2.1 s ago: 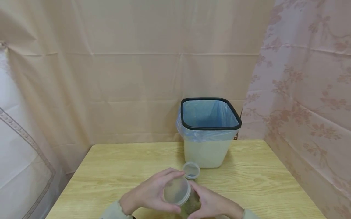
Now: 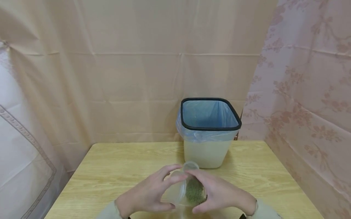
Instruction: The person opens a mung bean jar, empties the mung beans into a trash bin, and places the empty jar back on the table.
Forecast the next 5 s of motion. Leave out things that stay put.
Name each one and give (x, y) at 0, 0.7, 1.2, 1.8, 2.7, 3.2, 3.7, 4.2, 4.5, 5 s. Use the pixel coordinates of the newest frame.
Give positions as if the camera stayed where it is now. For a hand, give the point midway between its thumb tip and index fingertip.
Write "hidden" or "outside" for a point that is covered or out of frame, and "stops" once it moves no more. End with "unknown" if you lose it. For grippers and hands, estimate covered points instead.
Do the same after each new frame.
wide clear plastic jar: (192, 189) (188, 184) (188, 175) (187, 177) (187, 179) stops
wide translucent jar lid: (176, 189) (172, 184) (173, 173) (171, 176) (170, 178) (171, 181) (169, 182) (168, 179) (168, 178) (167, 182)
left hand: (181, 191) (176, 183) (177, 176) (172, 177) (176, 179) (175, 184) (173, 182) (175, 179) (175, 178) (174, 182)
right hand: (189, 189) (184, 183) (185, 175) (182, 176) (183, 179) stops

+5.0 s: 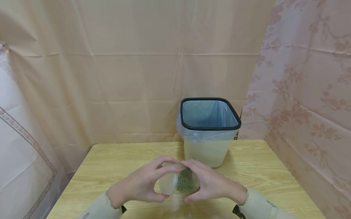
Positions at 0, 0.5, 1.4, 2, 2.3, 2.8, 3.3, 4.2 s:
wide clear plastic jar: (186, 181) (185, 177) (185, 178) (186, 176) (185, 173) (183, 169) (184, 167) (185, 166)
wide translucent jar lid: (168, 182) (166, 178) (165, 178) (166, 177) (167, 173) (160, 169) (159, 165) (156, 173)
left hand: (175, 182) (174, 177) (174, 178) (174, 176) (172, 172) (166, 169) (163, 166) (158, 172)
right hand: (181, 180) (182, 178) (181, 179) (181, 176) (182, 174) (183, 169) (185, 168) (186, 167)

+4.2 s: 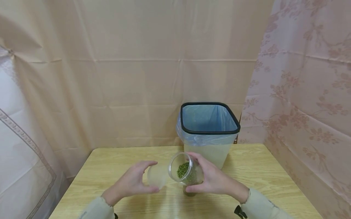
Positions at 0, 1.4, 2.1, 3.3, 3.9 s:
wide translucent jar lid: (157, 176) (149, 188) (147, 191) stops
left hand: (159, 175) (150, 184) (146, 191) (145, 193) (146, 188)

